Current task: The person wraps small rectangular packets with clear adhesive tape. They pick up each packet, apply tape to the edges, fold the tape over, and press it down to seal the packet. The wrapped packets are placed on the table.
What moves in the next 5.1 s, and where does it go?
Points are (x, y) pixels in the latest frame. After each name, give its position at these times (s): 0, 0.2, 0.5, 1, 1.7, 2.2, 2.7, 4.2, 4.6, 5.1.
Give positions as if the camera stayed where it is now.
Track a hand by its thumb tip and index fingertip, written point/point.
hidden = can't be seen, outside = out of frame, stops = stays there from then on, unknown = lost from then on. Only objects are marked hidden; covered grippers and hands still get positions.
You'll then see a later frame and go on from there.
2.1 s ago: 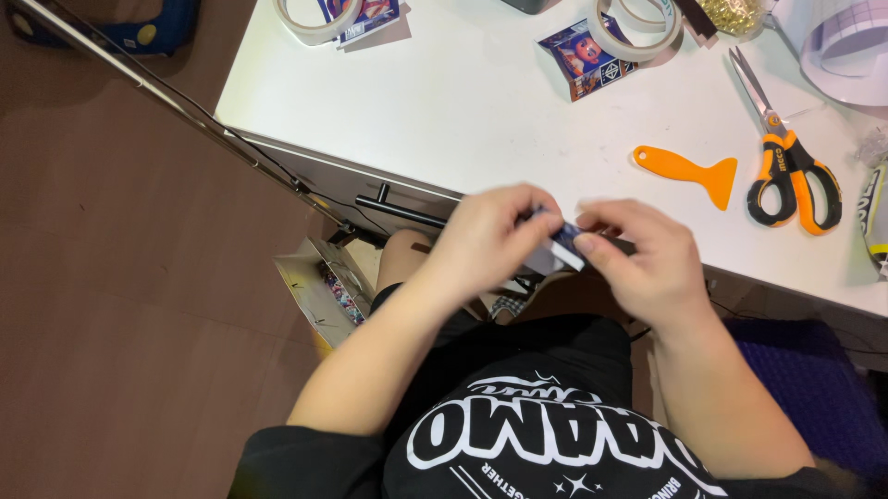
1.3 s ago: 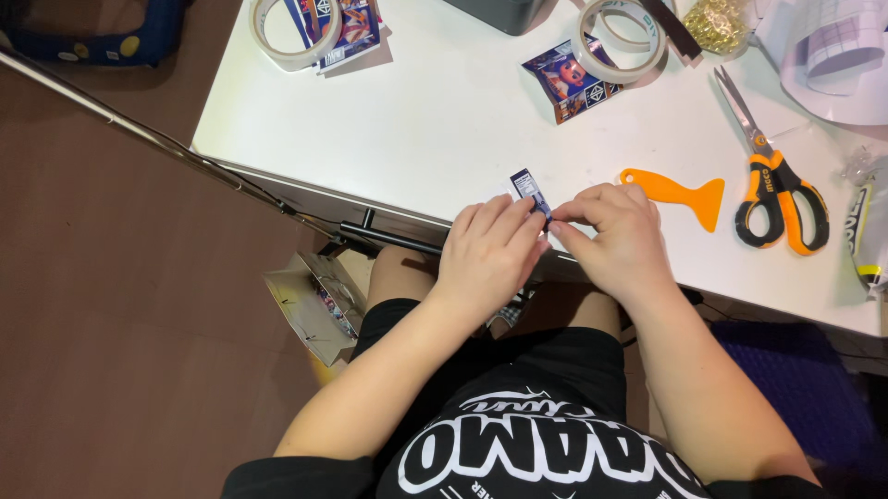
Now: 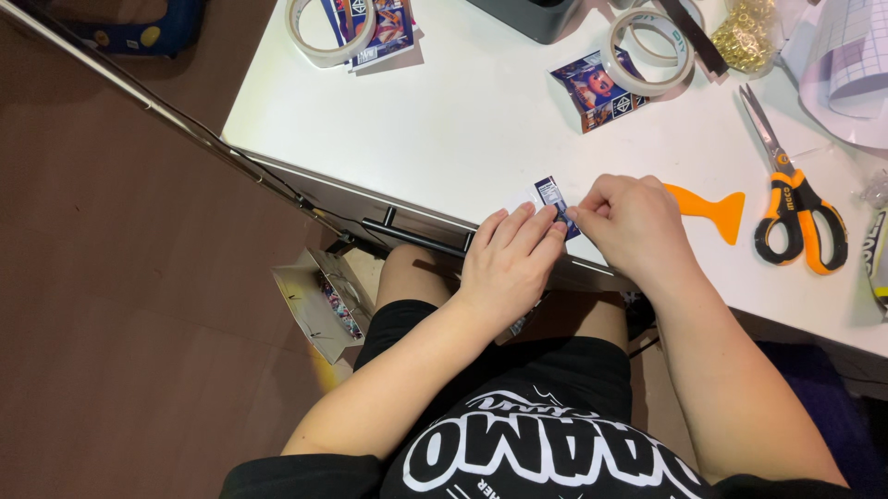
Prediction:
blue printed paper packet wrapper: (552, 208) (552, 209) (558, 231) (564, 294) (565, 332) (571, 358) (517, 284) (568, 297) (566, 306) (561, 310)
left hand: (558, 242)/(559, 232) (562, 244)/(559, 231) (546, 244)/(558, 235) (550, 251)/(547, 253) (582, 315)/(569, 301) (585, 298)/(568, 310) (515, 233)/(496, 240) (552, 303)/(554, 287) (547, 294)/(549, 290) (552, 296)/(554, 284)
right hand: (582, 217)/(588, 218) (590, 236)/(596, 237) (601, 253)/(608, 230) (585, 283)/(582, 277) (566, 298)/(564, 303) (567, 315)/(570, 338) (619, 300)/(591, 328) (592, 305)/(595, 272) (591, 304)/(593, 291) (591, 312)/(577, 304)

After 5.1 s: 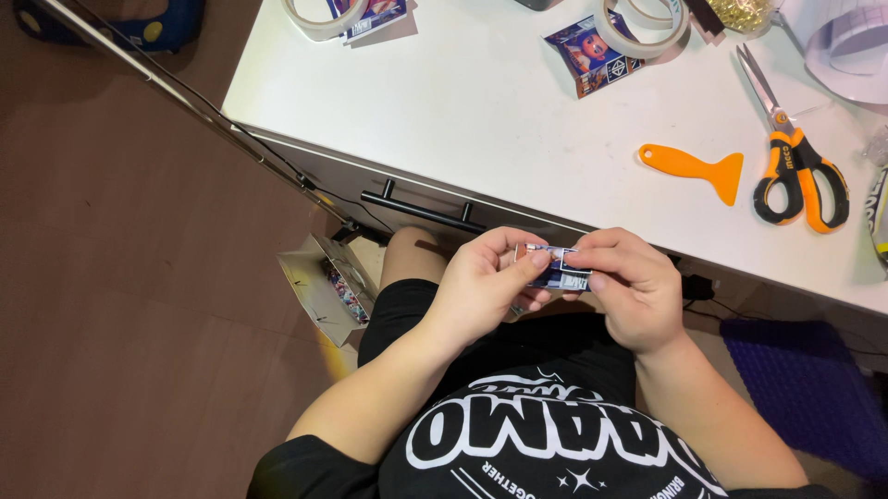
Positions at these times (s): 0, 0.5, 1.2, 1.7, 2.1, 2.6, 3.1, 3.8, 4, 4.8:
blue printed paper packet wrapper: (555, 269) (559, 270) (568, 245) (565, 236) (555, 170) (547, 161) stops
left hand: (545, 255)/(548, 246) (543, 249)/(551, 258) (542, 257)/(543, 243) (540, 241)/(537, 236) (530, 156)/(526, 150) (539, 165)/(527, 153) (538, 175)/(531, 153) (528, 168)/(517, 134) (529, 169)/(530, 149) (527, 165)/(528, 146)
right hand: (584, 269)/(570, 261) (577, 258)/(578, 241) (578, 253)/(593, 210) (585, 243)/(604, 198) (579, 173)/(603, 132) (566, 167)/(557, 160) (563, 172)/(550, 164) (560, 182)/(551, 169) (561, 182)/(552, 164) (558, 175)/(546, 153)

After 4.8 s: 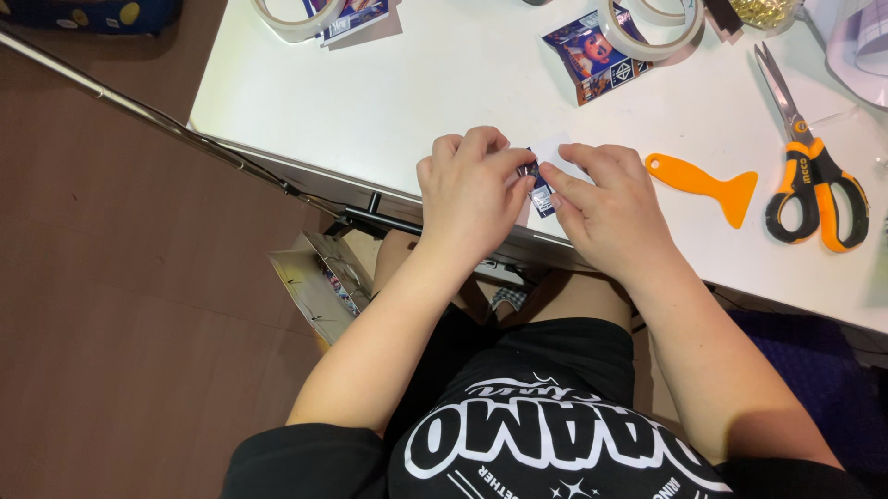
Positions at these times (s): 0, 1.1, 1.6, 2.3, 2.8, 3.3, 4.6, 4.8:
blue printed paper packet wrapper: (540, 177) (538, 178) (538, 177) (546, 175) (541, 201) (559, 266) (567, 292) (567, 292)
left hand: (523, 182)/(524, 163) (539, 214)/(533, 175) (519, 231)/(531, 199) (534, 247)/(543, 209) (529, 246)/(495, 222) (534, 245)/(529, 239) (553, 275)/(549, 270) (546, 268)/(548, 268)
right hand: (557, 193)/(545, 168) (556, 194)/(544, 168) (554, 193)/(549, 167) (576, 183)/(595, 146) (560, 205)/(579, 199) (542, 332)/(564, 239) (588, 269)/(588, 253) (588, 269)/(590, 253)

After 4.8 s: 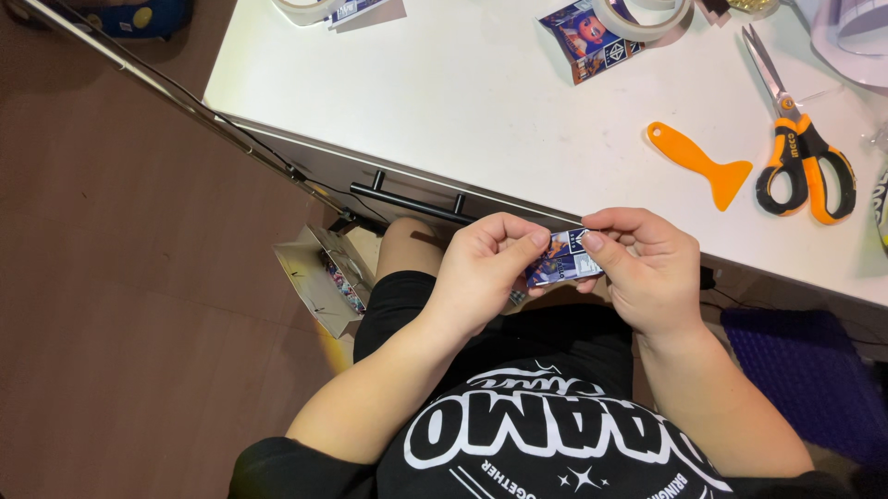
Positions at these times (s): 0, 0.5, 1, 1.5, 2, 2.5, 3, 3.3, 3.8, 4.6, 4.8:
blue printed paper packet wrapper: (563, 258) (560, 257) (570, 234) (568, 233) (565, 207) (556, 173) (544, 174) stops
left hand: (543, 233)/(545, 236) (551, 239)/(546, 232) (555, 218)/(550, 214) (553, 214)/(551, 214) (554, 196)/(549, 186) (543, 159)/(537, 158) (520, 185)/(527, 175) (519, 187)/(527, 176) (531, 190)/(536, 171) (528, 200)/(533, 172) (528, 179)/(530, 177)
right hand: (584, 235)/(585, 220) (581, 236)/(581, 222) (601, 208)/(605, 193) (605, 207)/(610, 193) (592, 191)/(603, 162) (571, 178)/(564, 174) (567, 179)/(563, 174) (568, 180)/(562, 172) (571, 181)/(556, 164) (580, 183)/(576, 156) (625, 174)/(620, 138)

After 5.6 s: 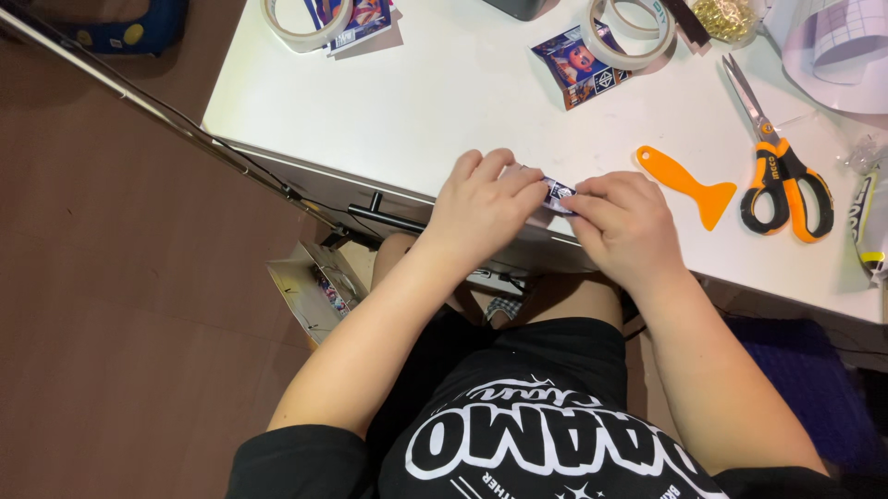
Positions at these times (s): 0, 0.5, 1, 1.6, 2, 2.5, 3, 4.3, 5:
blue printed paper packet wrapper: (552, 194) (536, 190) (536, 187) (535, 188) (538, 189) (537, 188) (536, 187) (580, 172) (594, 192)
left hand: (537, 186)/(539, 188) (546, 216)/(534, 173) (546, 218)/(535, 172) (545, 218)/(533, 171) (548, 218)/(536, 174) (548, 219)/(535, 174) (549, 218)/(533, 173) (558, 159)/(552, 133) (572, 208)/(602, 146)
right hand: (574, 208)/(568, 204) (570, 194)/(568, 186) (549, 165)/(550, 161) (557, 182)/(564, 153) (574, 201)/(578, 170) (530, 153)/(540, 142) (551, 177)/(567, 150) (576, 199)/(590, 194) (601, 187)/(601, 160)

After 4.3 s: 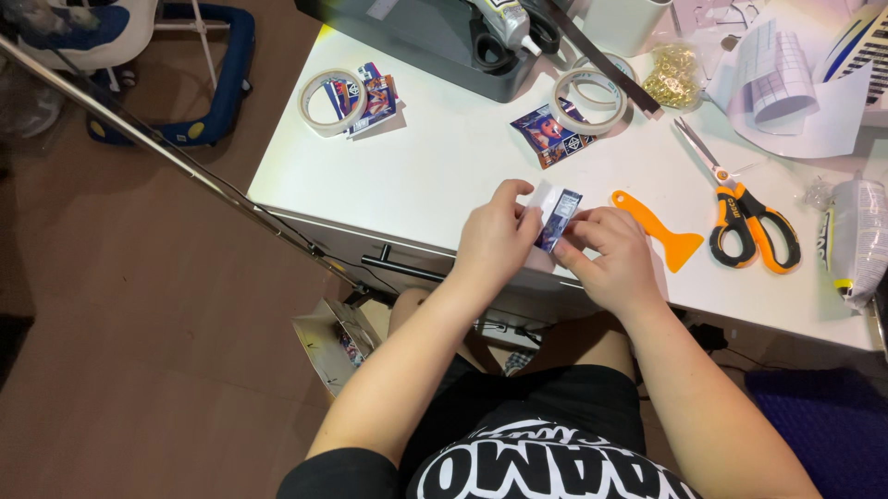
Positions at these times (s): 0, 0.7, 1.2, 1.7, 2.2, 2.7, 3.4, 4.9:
blue printed paper packet wrapper: (554, 220) (566, 236) (540, 177) (547, 188) (567, 184) (566, 184) (565, 188) (559, 215)
clear tape roll with printed core: (588, 101) (588, 101) (586, 101) (583, 99) (587, 98) (613, 93) (578, 142) (563, 129)
thin clear tape roll: (602, 80) (602, 80) (602, 80) (602, 80) (602, 80) (599, 81) (604, 134) (666, 132)
left hand: (532, 210)/(527, 190) (547, 251)/(563, 197) (524, 204)/(527, 169) (534, 216)/(529, 180) (543, 208)/(554, 158) (543, 209)/(554, 158) (551, 203)/(553, 156) (555, 209)/(560, 184)
right hand: (553, 244)/(566, 240) (573, 232)/(572, 210) (607, 141)/(594, 111) (585, 148)/(578, 133) (601, 132)/(601, 118) (596, 122)/(604, 105) (578, 164)/(611, 182) (666, 165)/(668, 154)

